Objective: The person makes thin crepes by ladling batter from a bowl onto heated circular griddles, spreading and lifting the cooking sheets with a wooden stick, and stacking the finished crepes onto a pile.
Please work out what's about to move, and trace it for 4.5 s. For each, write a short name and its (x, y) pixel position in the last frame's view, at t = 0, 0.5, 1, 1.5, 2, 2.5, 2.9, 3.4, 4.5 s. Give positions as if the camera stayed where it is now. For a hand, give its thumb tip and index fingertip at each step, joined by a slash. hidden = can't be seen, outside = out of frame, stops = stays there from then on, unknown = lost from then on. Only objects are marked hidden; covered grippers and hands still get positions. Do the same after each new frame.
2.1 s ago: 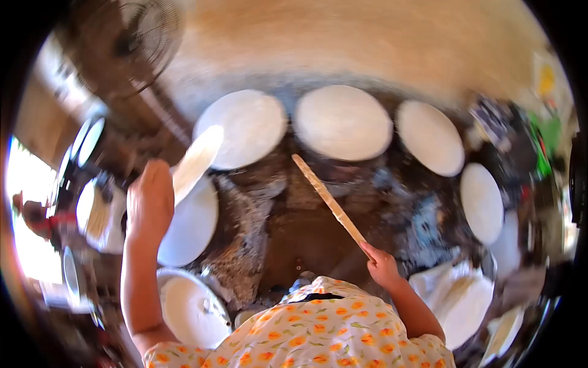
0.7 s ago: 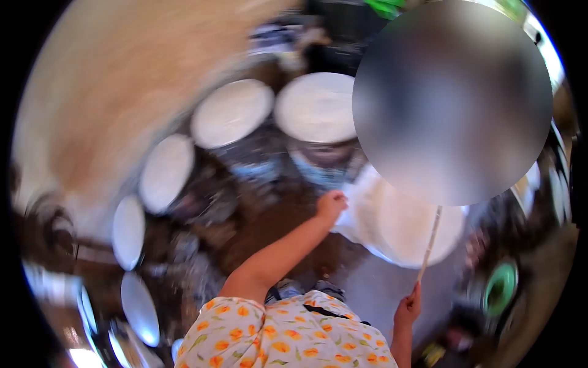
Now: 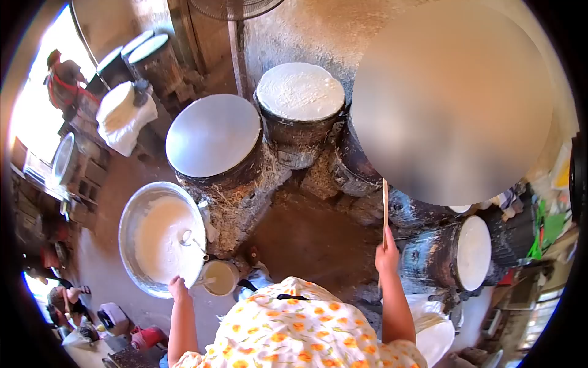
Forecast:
flat wooden spreading stick: (385, 221) (327, 156) (279, 142) (259, 137) (215, 134) (190, 154) (181, 157) (261, 123) (237, 120)
metal ladle with wooden handle: (197, 246) (188, 242) (180, 240) (140, 220) (80, 225) (109, 260) (126, 179) (213, 114) (167, 111)
left hand: (182, 278)/(180, 274) (195, 244)/(204, 246) (180, 240)/(180, 242) (143, 236)/(148, 228) (93, 254)/(96, 245) (121, 282)/(124, 275) (135, 204)/(137, 201) (218, 137)/(219, 137) (166, 138)/(168, 128)
right hand: (383, 246)/(388, 227) (331, 192)/(331, 170) (299, 173)/(291, 155) (290, 176)/(280, 160) (258, 162)/(243, 150) (244, 171)/(225, 160) (242, 169)/(219, 161) (298, 161)/(284, 142) (257, 149)/(248, 133)

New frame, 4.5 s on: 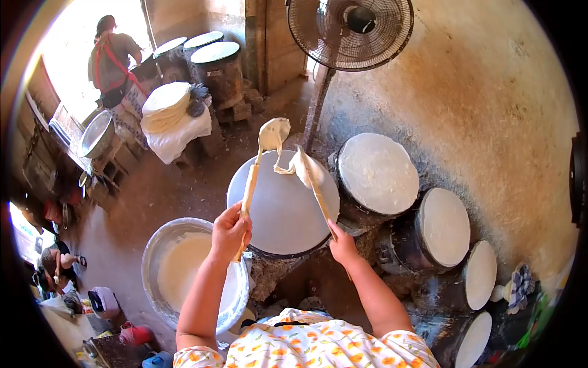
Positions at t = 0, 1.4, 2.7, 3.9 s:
flat wooden spreading stick: (320, 200) (280, 203) (285, 214) (307, 234)
metal ladle with wooden handle: (252, 184) (201, 195) (210, 220) (213, 249)
left hand: (247, 219)/(248, 202) (199, 237)/(211, 224) (214, 257)/(218, 246) (225, 295)/(232, 275)
right hand: (334, 239)/(329, 219) (314, 245)/(302, 229) (335, 232)/(315, 220) (366, 228)/(346, 228)

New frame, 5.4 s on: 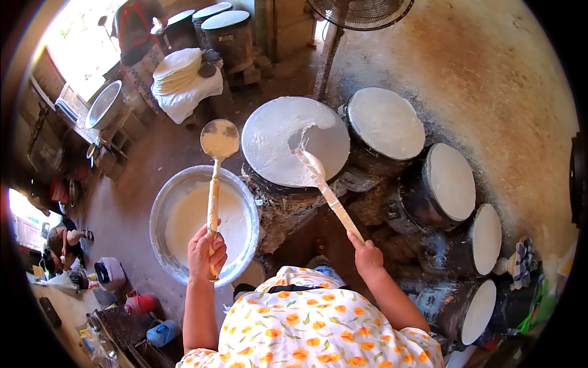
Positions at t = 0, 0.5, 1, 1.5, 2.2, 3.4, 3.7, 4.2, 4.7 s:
flat wooden spreading stick: (333, 201) (325, 205) (345, 174) (346, 123) (322, 147) (319, 171) (331, 174) (282, 147) (296, 169)
metal ladle with wooden handle: (214, 193) (241, 169) (258, 155) (248, 165) (271, 152) (279, 150) (286, 166) (251, 199) (166, 234)
left hand: (211, 232)/(220, 223) (228, 215)/(237, 206) (241, 205)/(248, 196) (236, 221)/(242, 208) (248, 204)/(256, 193) (265, 181)/(268, 185) (269, 202)/(273, 208) (234, 250)/(249, 238) (170, 275)/(182, 255)
right hand: (359, 248)/(348, 233) (361, 248)/(349, 238) (377, 212)/(366, 204) (367, 165)/(362, 150) (355, 190)/(346, 170) (355, 205)/(343, 191) (357, 216)/(349, 198) (347, 208)/(330, 188) (339, 212)/(327, 196)

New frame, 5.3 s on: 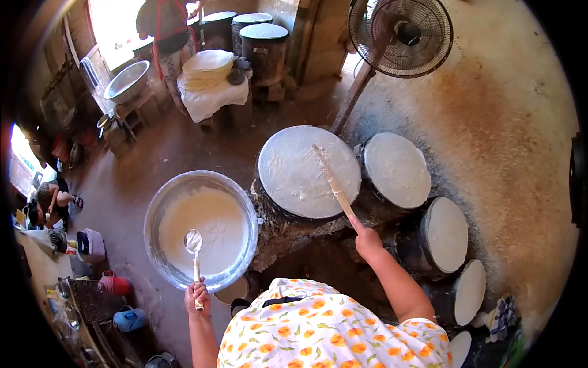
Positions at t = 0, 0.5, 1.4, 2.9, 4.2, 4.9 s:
flat wooden spreading stick: (337, 190) (308, 205) (411, 242) (438, 275) (443, 277) (418, 340)
metal ladle with wooden handle: (196, 267) (199, 260) (247, 263) (247, 263) (247, 263) hidden
thin round crepe: (397, 170) (397, 170) (397, 170) (391, 177) (468, 202) (439, 293)
left hand: (192, 283)/(201, 277) (195, 271)/(203, 268) (283, 258)/(286, 259) (413, 155)/(420, 149) (474, 168)/(472, 164) (452, 281)/(454, 281)
right hand: (360, 236)/(352, 217) (338, 245)/(327, 227) (399, 286)/(409, 269) (415, 305)/(427, 298) (422, 315)/(432, 304) (383, 364)/(399, 360)

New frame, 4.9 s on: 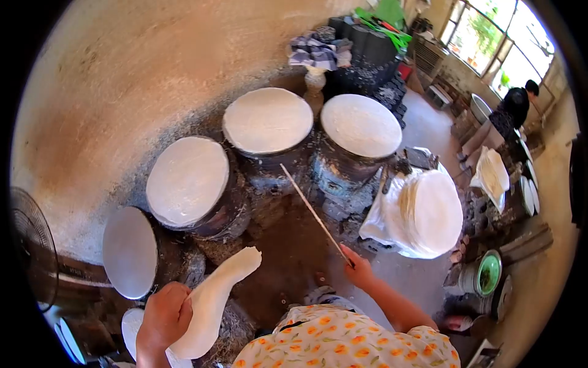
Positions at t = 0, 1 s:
flat wooden spreading stick: (317, 217) (453, 281)
thin round crepe: (213, 299) (452, 208)
left hand: (187, 303)/(186, 301) (431, 237)/(432, 233)
right hand: (348, 265)/(343, 245) (430, 309)/(442, 301)

